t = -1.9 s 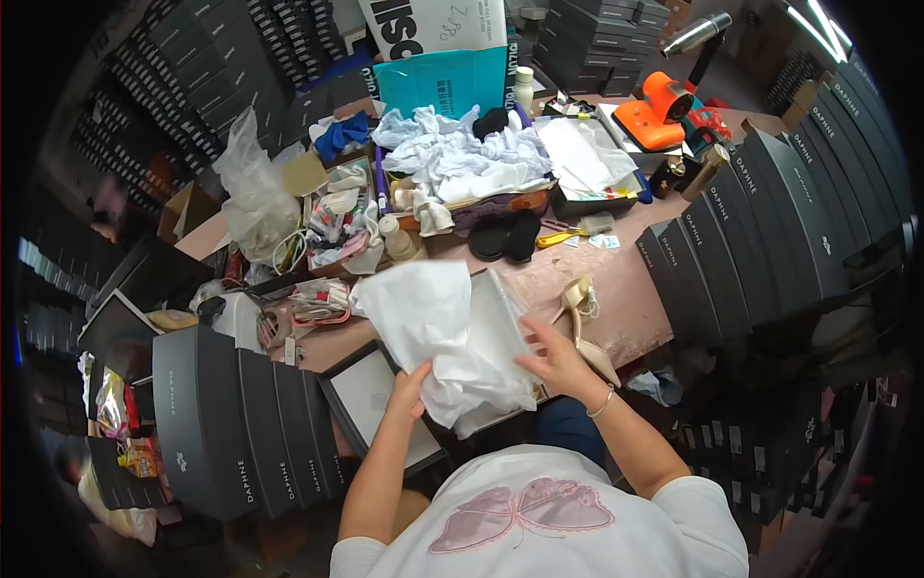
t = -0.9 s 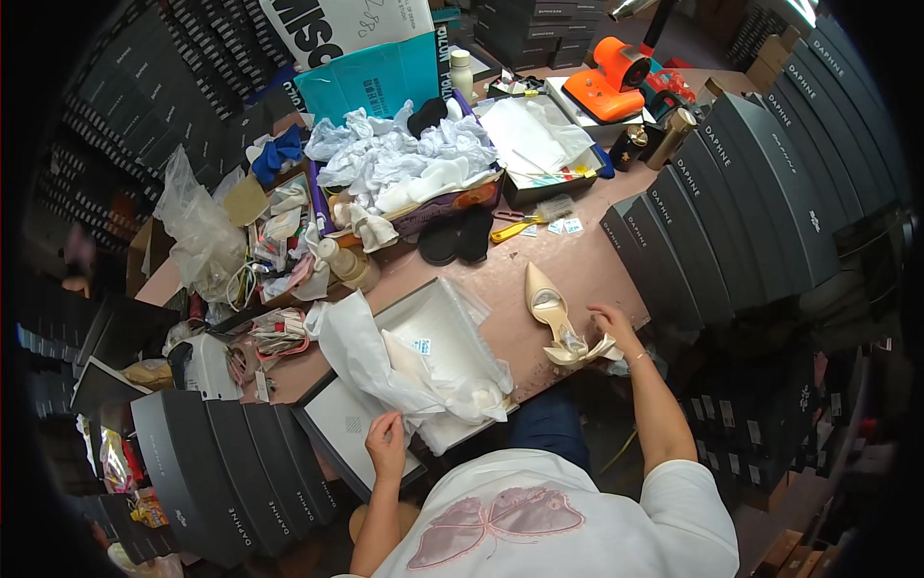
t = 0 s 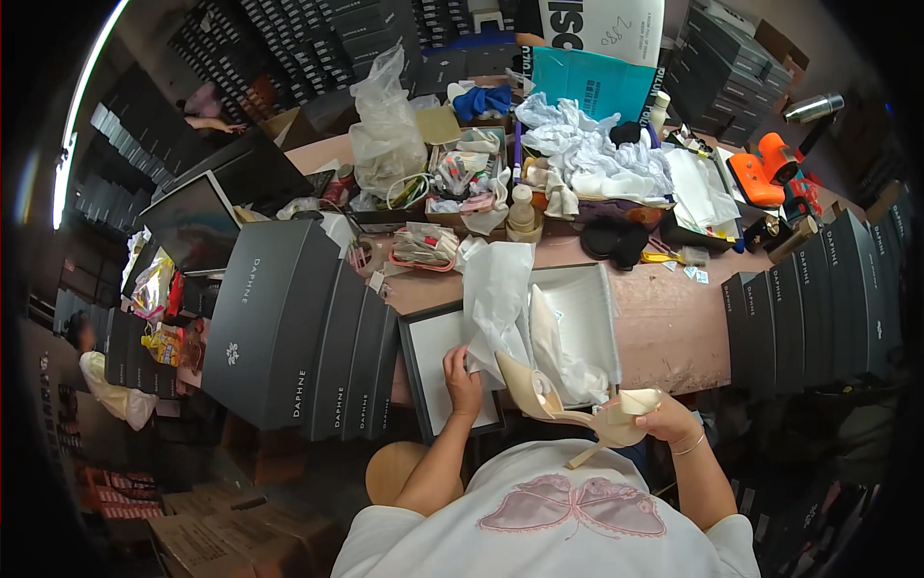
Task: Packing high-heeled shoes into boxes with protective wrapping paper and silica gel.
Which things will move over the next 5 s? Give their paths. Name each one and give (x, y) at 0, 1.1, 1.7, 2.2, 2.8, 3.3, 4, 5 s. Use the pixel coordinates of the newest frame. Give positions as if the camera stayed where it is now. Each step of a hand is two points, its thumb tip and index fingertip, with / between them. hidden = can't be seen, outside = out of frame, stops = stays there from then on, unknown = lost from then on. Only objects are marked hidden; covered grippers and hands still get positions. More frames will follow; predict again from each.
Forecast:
cream high-heeled shoe: (577, 410) (621, 357) (684, 332) (682, 334) (682, 334) (678, 339) (691, 328) (529, 330)
white shoe wrapping bag: (495, 301) (551, 301) (683, 334) (680, 338) (680, 338) (676, 344) (690, 325) (527, 332)
white ribbed packing sheet: (586, 318) (586, 318) (586, 318) (523, 351) (481, 367) (563, 361) (537, 345) (524, 366)
left hand: (474, 365)/(465, 343) (588, 377)/(608, 350) (604, 443)/(608, 423) (524, 394)/(524, 393) (475, 396)/(479, 392) (566, 373)/(569, 333) (560, 330)/(556, 314) (557, 341)/(524, 326)
right hand: (635, 422)/(610, 406) (658, 360)/(626, 336) (656, 362)/(661, 352) (565, 383)/(569, 370) (655, 360)/(670, 323) (691, 354)/(690, 346) (721, 300)/(717, 294) (559, 390)/(559, 359)

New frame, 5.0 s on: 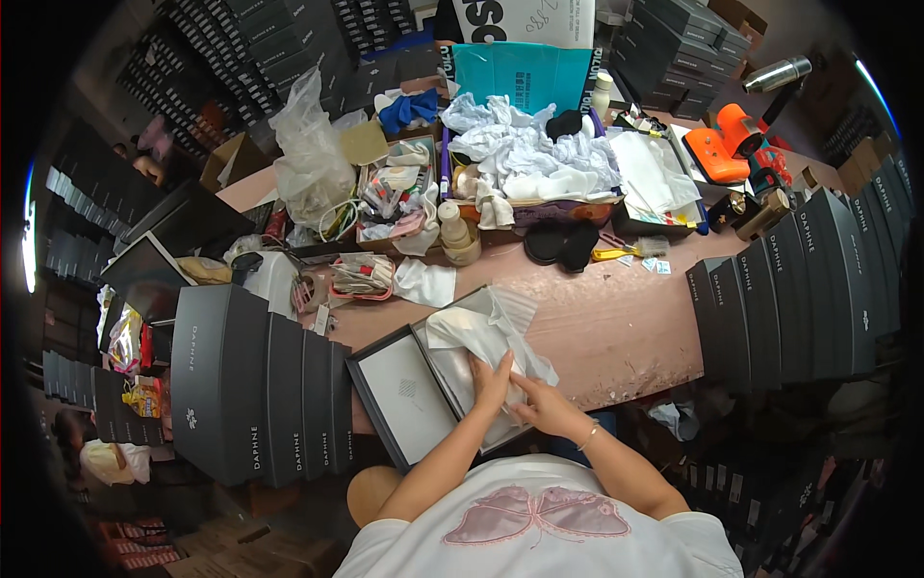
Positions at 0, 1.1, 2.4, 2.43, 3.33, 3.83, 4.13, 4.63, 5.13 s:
cream high-heeled shoe: (484, 344) (467, 354) (466, 365) (466, 365) hidden hidden hidden hidden hidden
white shoe wrapping bag: (484, 344) (469, 353) (466, 365) (466, 365) hidden hidden hidden hidden hidden
dark gray shoebox base: (484, 370) (484, 370) (484, 370) (484, 370) (484, 370) (471, 373) (470, 370) (663, 312) (855, 284)
gray DAPHNE shoebox lid: (404, 397) (404, 397) (404, 397) (404, 397) (497, 360) (475, 369) (476, 371) (715, 357) (837, 396)
white ribbed packing sheet: (476, 387) (518, 342) (516, 372) (516, 372) (440, 371) hidden hidden hidden hidden
left hand: (511, 357)/(476, 342) (489, 408)/(492, 397) (512, 365)/(499, 352) (513, 365)/(501, 351) (475, 451)/(488, 446) (440, 397)/(442, 392) (435, 391)/(441, 391) (589, 376)/(616, 344) (702, 469)/(735, 408)
right hand: (515, 409)/(512, 376) (479, 348)/(477, 310) (539, 420)/(535, 394) (539, 424)/(533, 400) (560, 367)/(548, 352) (507, 362)/(513, 365) (505, 365)/(513, 363) (677, 489)/(743, 413) (862, 396)/(863, 379)

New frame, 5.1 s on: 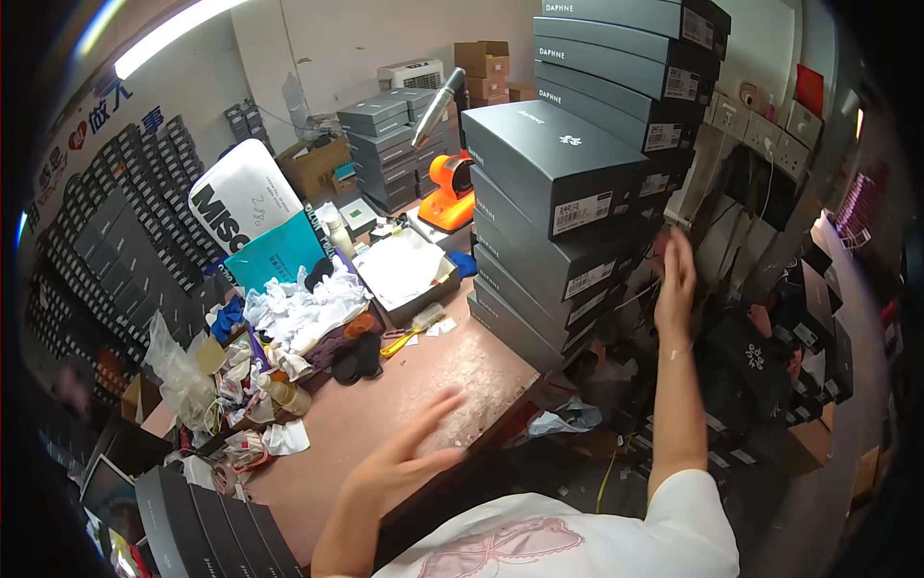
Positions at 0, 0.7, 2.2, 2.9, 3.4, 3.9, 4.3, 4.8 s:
dark gray shoebox base: hidden (219, 533) (389, 467) (375, 473) (368, 476) stops
gray DAPHNE shoebox lid: hidden (198, 520) (385, 465) (374, 469) (299, 505) (290, 515) stops
white ribbed packing sheet: hidden hidden hidden hidden (359, 484) (360, 481) (333, 503) (332, 500)
small silica gel packets: hidden hidden hidden hidden hidden (353, 473) (362, 466) (358, 509)
left hand: (449, 452)/(445, 391) (190, 547)/(190, 541) outside (342, 497)/(361, 494) (306, 526)/(279, 505) (435, 545)/(432, 523) (378, 511)/(356, 491) (349, 497)/(353, 486)
right hand: (670, 249)/(667, 235) (265, 509)/(267, 505) (418, 460)/(410, 441) (417, 459)/(421, 467) (360, 546)/(342, 517) (352, 530)/(347, 523) (376, 461)/(355, 448) (390, 504)/(369, 477)

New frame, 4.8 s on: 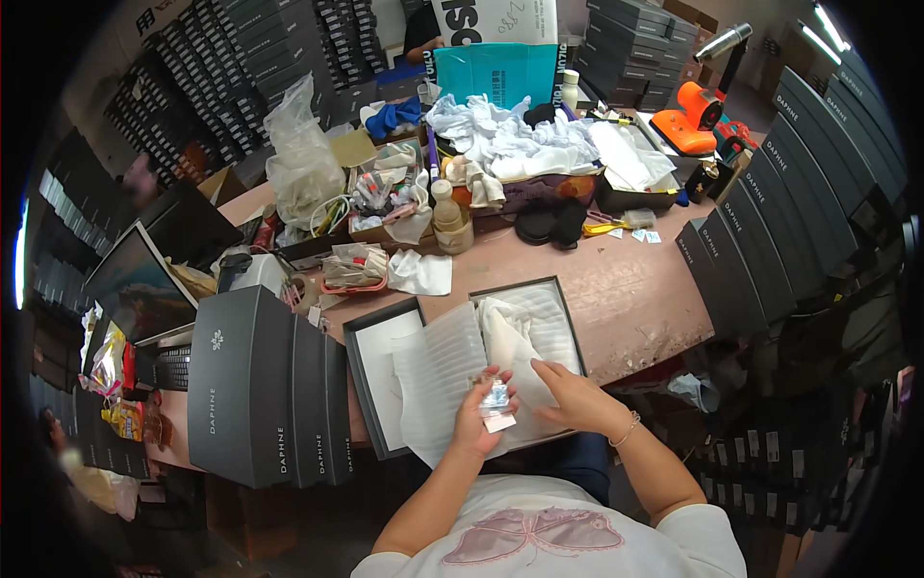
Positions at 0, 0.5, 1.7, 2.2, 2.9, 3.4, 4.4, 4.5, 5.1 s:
dark gray shoebox base: (530, 361) (530, 361) (530, 361) (518, 351) (504, 345) stops
white ribbed packing sheet: (437, 379) (437, 379) (527, 363) (480, 360) stops
small silica gel packets: (495, 402) (495, 400) hidden hidden (494, 357) hidden hidden hidden hidden
high-heeled shoe wrapped in white: (517, 361) (599, 295) (620, 290) stops
cream high-heeled shoe: hidden hidden (530, 343) (530, 343) (499, 282) (398, 359) (554, 311) (581, 276) (507, 437)
white shoe wrapping bag: hidden hidden (530, 343) (530, 343) (502, 282) (398, 359) (487, 325) (494, 322) (488, 304)
left hand: (484, 381)/(492, 368) (495, 386)/(498, 374) (496, 377)/(470, 356) (472, 373)/(480, 349) (459, 379)/(451, 357) (428, 362)/(434, 349) (382, 294)/(413, 291) (403, 330)/(428, 331) (510, 402)/(525, 393)
right hand: (533, 408)/(527, 365) (607, 327)/(610, 319) (551, 447)/(540, 414) (586, 331)/(570, 314) (526, 301)/(525, 275) (496, 373)/(481, 343) (601, 318)/(607, 282) (620, 296)/(625, 267) (513, 371)/(502, 349)

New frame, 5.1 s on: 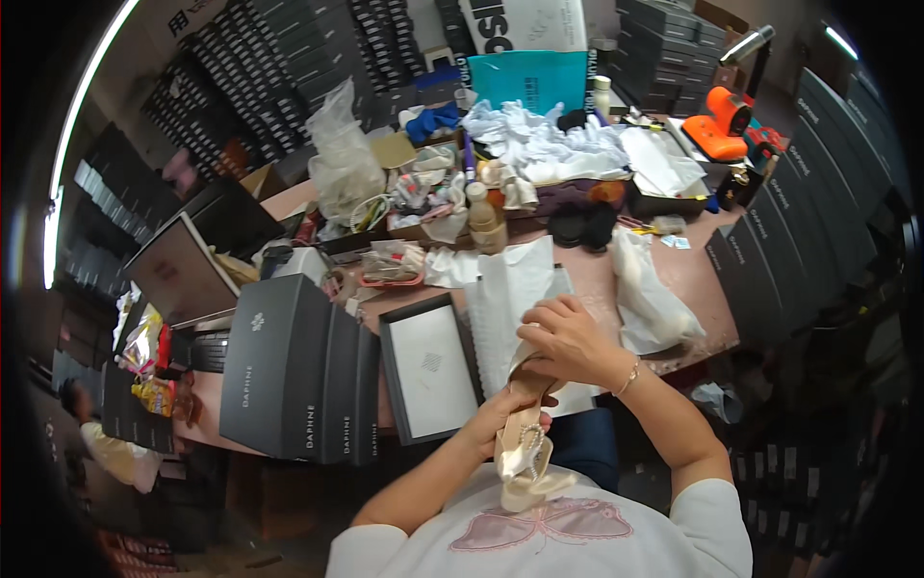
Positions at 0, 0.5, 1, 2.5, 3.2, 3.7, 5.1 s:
cream high-heeled shoe: (525, 426) (505, 414) (511, 412) (492, 417) (497, 459) (508, 462) (513, 417)
white tissue stuffing wad: hidden (486, 379) (494, 387) (532, 327) stops
left hand: (532, 393)/(547, 387) (499, 419)/(497, 398) (476, 408)/(491, 393) (441, 404)/(472, 387) (449, 392)/(452, 378) (457, 392)/(461, 382) (446, 350)/(469, 348)
right hand: (535, 363)/(526, 342) (496, 393)/(493, 373) (491, 408)/(495, 382) (446, 405)/(459, 398) (458, 472)/(460, 447) (458, 431)/(463, 401) (463, 391)/(460, 398)

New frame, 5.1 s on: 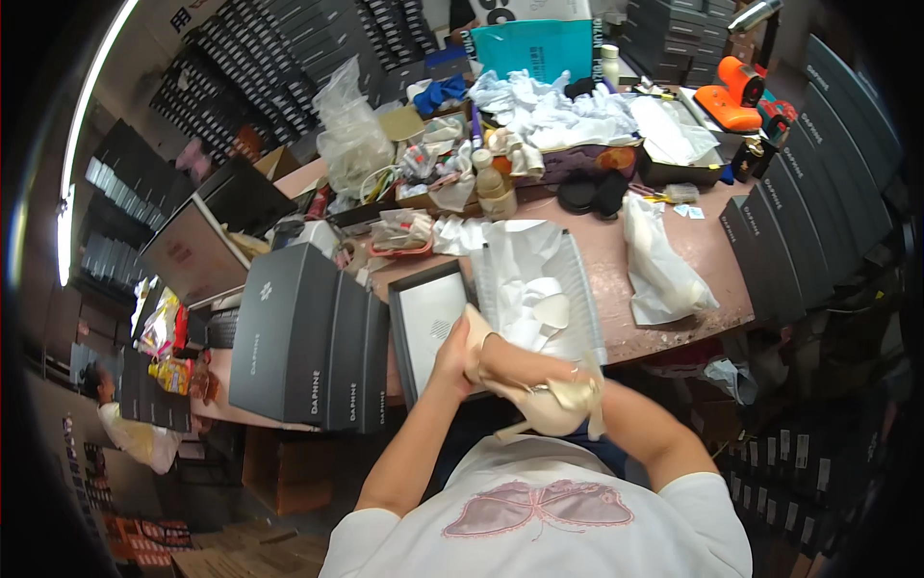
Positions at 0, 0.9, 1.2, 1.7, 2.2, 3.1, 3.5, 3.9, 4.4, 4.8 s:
high-heeled shoe wrapped in white: (661, 266) (661, 266) (661, 266) (661, 266) (661, 266) (661, 266) (661, 266) (660, 279) (510, 330) (466, 374)
cream high-heeled shoe: (520, 384) (479, 363) (483, 359) (488, 372) (478, 375) (480, 380) (459, 346) (415, 295) stops
white toe insert card: (552, 311) (552, 311) (539, 333) (486, 357) (469, 356) (474, 350) hidden hidden hidden hidden
white tissue stuffing wad: (541, 290) (541, 290) (541, 290) (541, 290) (541, 290) (482, 349) hidden hidden hidden hidden
left hand: (453, 314)/(477, 313) (452, 353)/(493, 346) (461, 357)/(493, 349) (496, 382)/(505, 368) (466, 369)/(499, 366) (465, 370)/(498, 371) (433, 349)/(443, 349) (538, 373)/(518, 331) (492, 355)/(494, 335) (414, 350)/(439, 337)
right hand: (469, 356)/(466, 364) (566, 319)/(560, 300) (549, 335)/(551, 326) (564, 302)/(568, 286) (493, 348)/(486, 336) (492, 363)/(489, 341) (524, 322)/(535, 266) (666, 283)/(669, 283) (544, 308)/(535, 267) (532, 347)/(511, 302)

